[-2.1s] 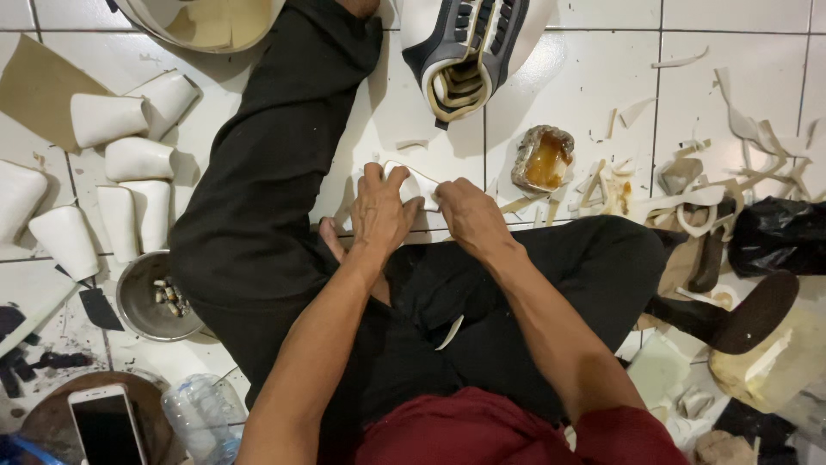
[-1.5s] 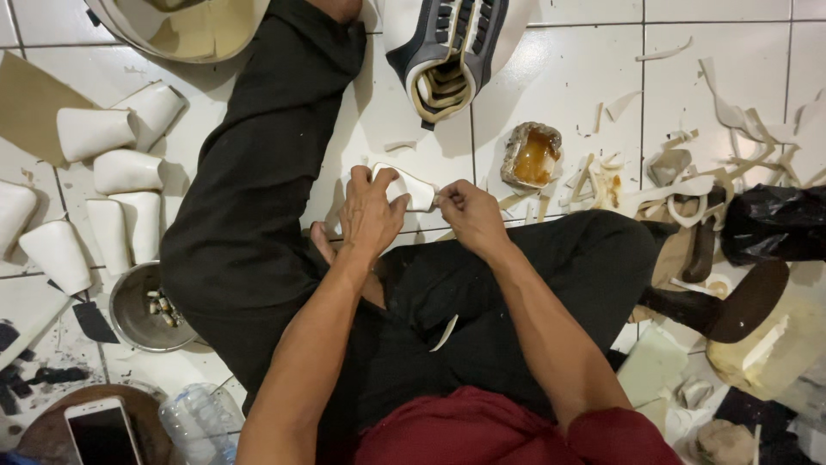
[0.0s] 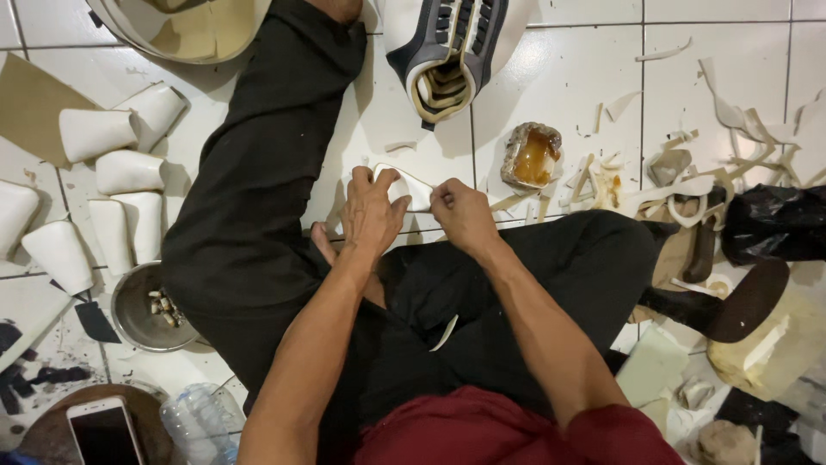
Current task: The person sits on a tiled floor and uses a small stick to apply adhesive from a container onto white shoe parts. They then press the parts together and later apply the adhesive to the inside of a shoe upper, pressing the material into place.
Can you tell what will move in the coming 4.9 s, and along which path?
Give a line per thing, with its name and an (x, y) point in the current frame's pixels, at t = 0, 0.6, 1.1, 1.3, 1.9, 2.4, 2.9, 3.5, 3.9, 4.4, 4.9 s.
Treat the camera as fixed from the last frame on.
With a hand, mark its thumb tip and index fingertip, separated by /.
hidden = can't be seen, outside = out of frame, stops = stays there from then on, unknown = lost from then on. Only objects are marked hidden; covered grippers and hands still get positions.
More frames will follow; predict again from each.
small glue stick: (432, 204) (434, 198) (477, 202) (474, 213) (456, 207) (509, 195) (556, 156) (551, 169) (548, 176) (490, 202) (431, 199)
white padded shoe part: (405, 187) (404, 189) (387, 180) (334, 152) (150, 125) stops
white padded shoe part: (110, 235) (110, 235) (110, 235) (110, 235) (110, 235) (121, 218) (94, 189) (408, 191) stops
left hand: (405, 199)/(395, 179) (399, 201)/(389, 179) (379, 192)/(362, 144) (315, 163)/(285, 124) (84, 187)/(51, 172) (154, 232)/(101, 217) (66, 190)/(125, 193) (406, 196)/(372, 174) (397, 197)/(377, 176) (417, 203)/(399, 182) (413, 203)/(399, 182)
right hand: (434, 199)/(436, 197) (438, 197)/(446, 197) (479, 202)/(484, 199) (475, 217)/(483, 204) (457, 209)/(461, 207) (515, 200)/(515, 190) (559, 160)/(552, 152) (540, 157)/(543, 152) (545, 186)/(553, 185) (496, 207)/(494, 198) (434, 203)/(434, 199)

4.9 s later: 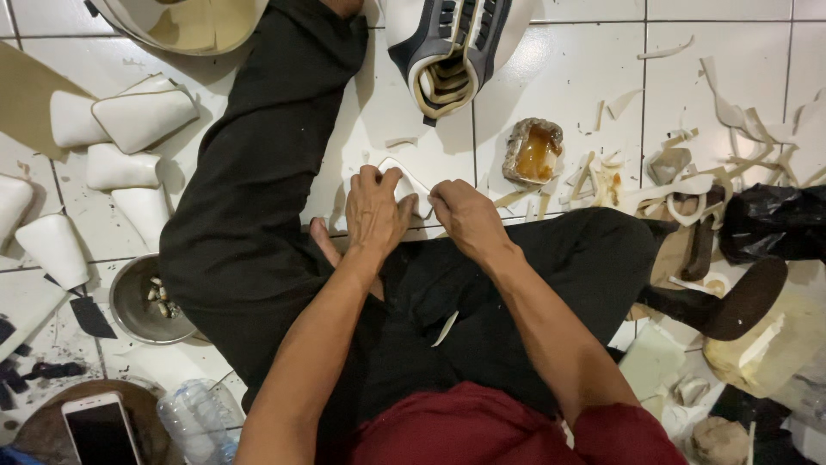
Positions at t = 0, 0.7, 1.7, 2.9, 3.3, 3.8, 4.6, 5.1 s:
small glue stick: (430, 196) (422, 209) (428, 191) (550, 151) (550, 162) (550, 175) (438, 193) (422, 208)
left hand: (412, 200)/(398, 179) (410, 197)/(398, 179) (408, 198)/(398, 178) (403, 190)/(393, 174) stops
right hand: (433, 201)/(433, 196) (427, 211)/(426, 209) (432, 195)/(431, 192) (552, 155)/(553, 149) (540, 153)/(537, 150) (551, 185)/(553, 184) (442, 196)/(442, 193) (428, 207)/(429, 204)

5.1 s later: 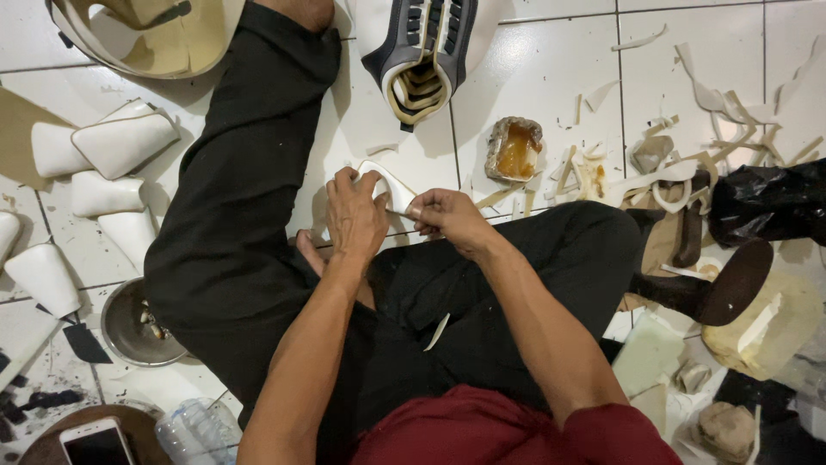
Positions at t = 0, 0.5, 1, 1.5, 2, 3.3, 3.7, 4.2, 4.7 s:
small glue stick: (407, 213) (415, 207) (418, 210) (473, 212) (459, 205) (544, 163) (521, 145) (536, 137) (522, 180)
white padded shoe part: (390, 187) (389, 187) (392, 188) (398, 199) (347, 166) (131, 142) stops
white padded shoe part: (43, 279) (43, 279) (43, 279) (43, 279) (43, 279) hidden (380, 199) (390, 194) (395, 194)
left hand: (382, 194)/(376, 179) (382, 193)/(376, 178) (384, 196)/(377, 184) (382, 211)/(360, 186) (297, 175)/(271, 147) unknown
right hand: (412, 211)/(414, 208) (419, 199)/(420, 198) (421, 209)/(425, 206) (487, 213)/(492, 206) (461, 206)/(467, 202) (541, 167)/(541, 165) (523, 152)/(529, 151) (535, 147)/(539, 146) (522, 187)/(526, 184)

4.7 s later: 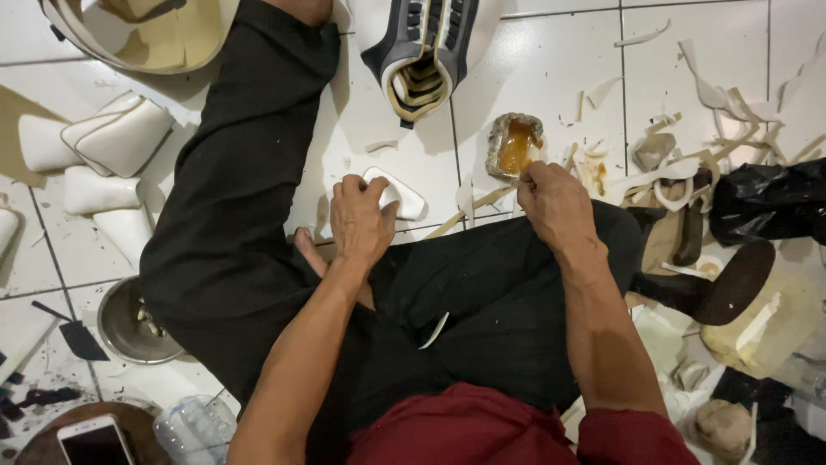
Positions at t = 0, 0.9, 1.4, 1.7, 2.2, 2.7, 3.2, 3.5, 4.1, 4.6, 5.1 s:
small glue stick: (521, 180) (415, 213) (413, 213) (421, 201) (416, 197) (415, 214) (437, 205) (428, 203) (418, 211) (427, 204) (423, 204)
right hand: (521, 187)/(526, 184) (417, 214)/(417, 210) (417, 216)/(417, 213) (425, 204)/(425, 203) (419, 199)/(419, 196) (419, 214)/(416, 213) (443, 209)/(443, 203) (431, 207)/(432, 202) (424, 205)/(426, 201) (430, 202)/(432, 201) (422, 200)/(425, 200)

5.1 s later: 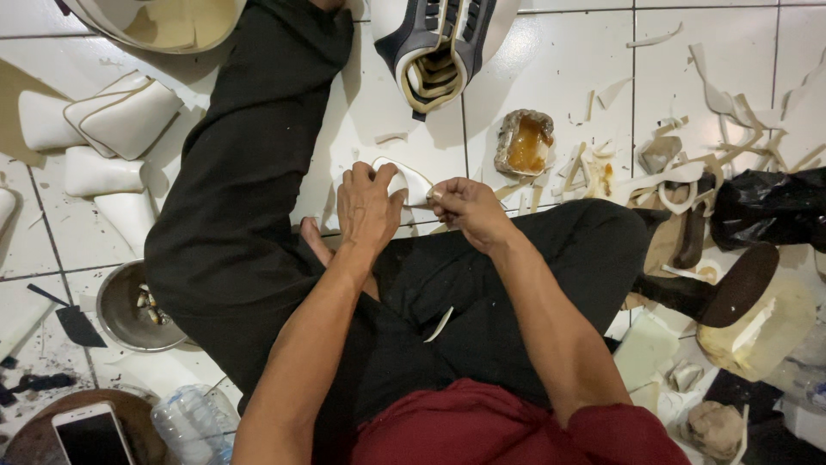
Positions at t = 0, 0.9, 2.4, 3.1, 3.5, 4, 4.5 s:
small glue stick: (432, 196) (441, 178) (458, 181) (450, 186) (445, 187) (441, 188) (452, 178)
white padded shoe part: (404, 182) (405, 181) (404, 189) (137, 115) (142, 150) stops
white padded shoe part: (6, 207) (6, 207) (6, 207) (6, 207) (6, 207) (45, 206) (13, 210)
left hand: (402, 192)/(393, 173) (403, 193)/(393, 173) (394, 202)/(371, 158) (89, 132)/(20, 105) (1, 187)/outside (13, 218)/outside outside
right hand: (432, 192)/(434, 193) (448, 184)/(446, 182) (463, 182)/(468, 174) (454, 184)/(460, 179) (443, 188)/(451, 180) (442, 187)/(450, 180) (472, 182)/(469, 176)

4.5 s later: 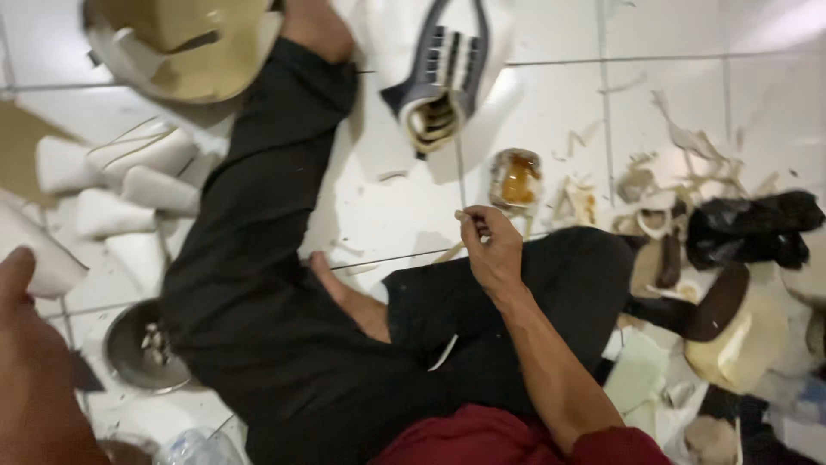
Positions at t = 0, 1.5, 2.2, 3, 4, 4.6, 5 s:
small glue stick: (461, 216) (542, 197) (447, 232) (424, 225) (418, 238) (436, 223) (411, 248)
white padded shoe part: (39, 253) (390, 220) (397, 220) stops
left hand: (43, 237)/(33, 253) (385, 225)/(366, 206) (402, 226)/(388, 206) stops
right hand: (479, 219)/(476, 214) (539, 205)/(545, 204) (450, 235)/(450, 229) (426, 225)/(425, 222) (421, 239)/(418, 233) (438, 224)/(438, 220) (419, 252)/(415, 244)

